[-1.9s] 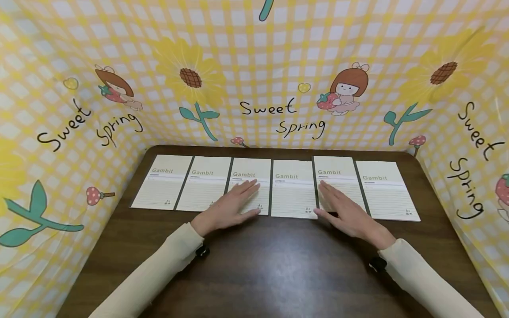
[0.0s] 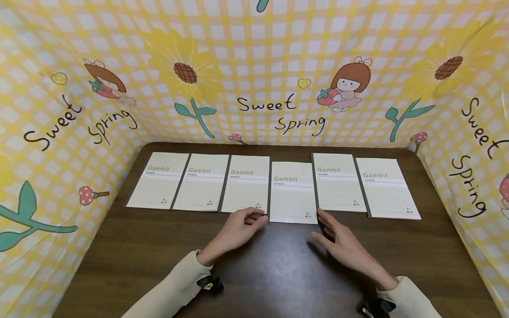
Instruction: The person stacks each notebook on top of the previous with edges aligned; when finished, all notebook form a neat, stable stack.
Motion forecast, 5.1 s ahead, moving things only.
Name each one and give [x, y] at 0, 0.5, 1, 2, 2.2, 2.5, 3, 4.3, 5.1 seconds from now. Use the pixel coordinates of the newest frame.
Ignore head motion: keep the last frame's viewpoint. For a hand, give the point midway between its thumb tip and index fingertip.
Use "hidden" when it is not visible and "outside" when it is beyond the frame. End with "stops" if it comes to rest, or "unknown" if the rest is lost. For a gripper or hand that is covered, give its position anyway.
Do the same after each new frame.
cream Gambit notebook: [293, 192] [293, 191] [294, 191] [287, 186] [280, 185] [265, 184] [250, 183] stops
left hand: [258, 215] [255, 210] [254, 206] [255, 206] [248, 205] [233, 204] [217, 202] stops
right hand: [305, 219] [313, 213] [309, 212] [302, 210] [295, 208] [280, 206] [263, 203] [258, 203] [259, 202]

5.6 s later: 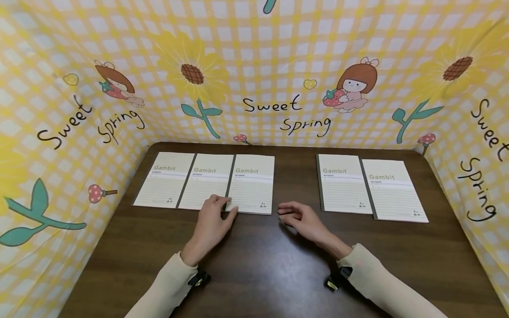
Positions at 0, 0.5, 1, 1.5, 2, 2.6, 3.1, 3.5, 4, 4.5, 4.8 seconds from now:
cream Gambit notebook: [344, 183] [344, 183] [344, 183] [344, 183] [344, 184] [327, 186] [318, 189] [317, 189] [317, 189] [318, 197] [318, 197]
left hand: [227, 203] [261, 212] [291, 216] [316, 221] [319, 220] [304, 224] [295, 229] [294, 210] [284, 198] [286, 206] [286, 207]
right hand: [272, 211] [302, 218] [333, 213] [345, 217] [344, 218] [328, 223] [319, 228] [328, 213] [336, 208] [332, 214] [332, 214]

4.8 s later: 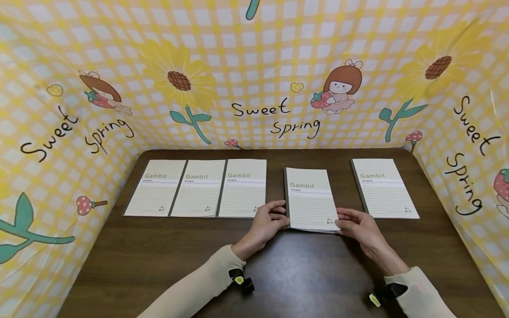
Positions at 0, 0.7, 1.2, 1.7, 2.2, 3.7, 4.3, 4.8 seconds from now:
cream Gambit notebook: [310, 198] [291, 192] [266, 188] [250, 186] [245, 186] stops
left hand: [279, 210] [259, 203] [235, 200] [219, 197] [214, 196] [215, 194] [243, 200] [289, 217]
right hand: [325, 214] [305, 206] [280, 202] [263, 202] [256, 204] [259, 203] [295, 219] [333, 220]

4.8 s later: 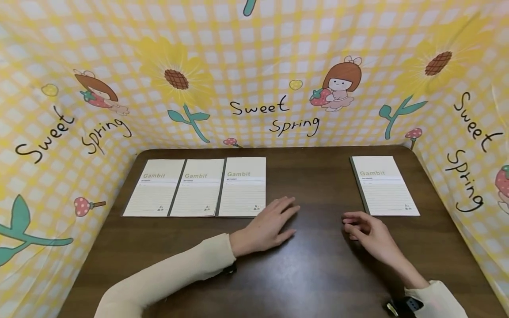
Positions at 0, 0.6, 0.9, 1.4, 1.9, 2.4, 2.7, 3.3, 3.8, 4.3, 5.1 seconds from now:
cream Gambit notebook: [384, 185] [384, 185] [384, 185] [383, 184] [377, 184] [351, 185] [339, 188] [322, 192] [322, 194] [321, 193] [324, 199]
left hand: [288, 217] [329, 217] [349, 217] [364, 223] [357, 225] [332, 226] [318, 229] [301, 235] [303, 229] [292, 200] [291, 206]
right hand: [334, 219] [376, 213] [391, 212] [387, 215] [379, 217] [356, 221] [344, 224] [327, 229] [333, 217] [339, 205] [336, 211]

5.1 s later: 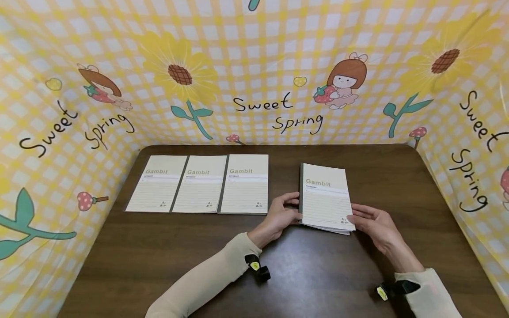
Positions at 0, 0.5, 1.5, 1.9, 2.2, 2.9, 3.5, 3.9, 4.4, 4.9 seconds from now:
cream Gambit notebook: [326, 197] [312, 191] [249, 180] [243, 179] [239, 179] [240, 179] [244, 180] stops
left hand: [293, 204] [280, 199] [223, 191] [218, 190] [215, 190] [216, 189] [213, 187] [201, 191] [193, 206] [191, 210]
right hand: [338, 210] [326, 205] [267, 194] [261, 193] [257, 194] [257, 195] [258, 188] [236, 191] [199, 225] [191, 231]

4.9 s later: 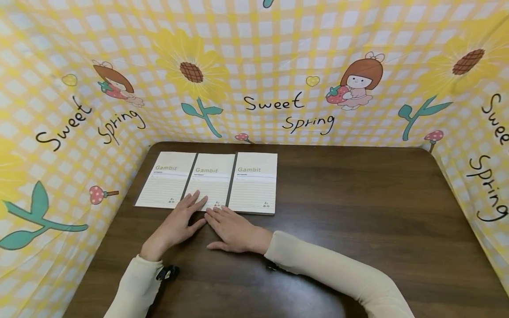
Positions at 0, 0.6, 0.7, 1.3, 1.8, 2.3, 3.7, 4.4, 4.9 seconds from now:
cream Gambit notebook: [208, 182] [206, 191] [205, 191] [205, 191] [205, 191] [200, 196] [235, 181] [252, 179] [253, 180]
left hand: [199, 208] [194, 217] [192, 213] [172, 205] [170, 207] [166, 213] [201, 200] [219, 197] [221, 197]
right hand: [199, 228] [195, 238] [196, 234] [212, 223] [216, 217] [211, 219] [244, 208] [261, 203] [264, 204]

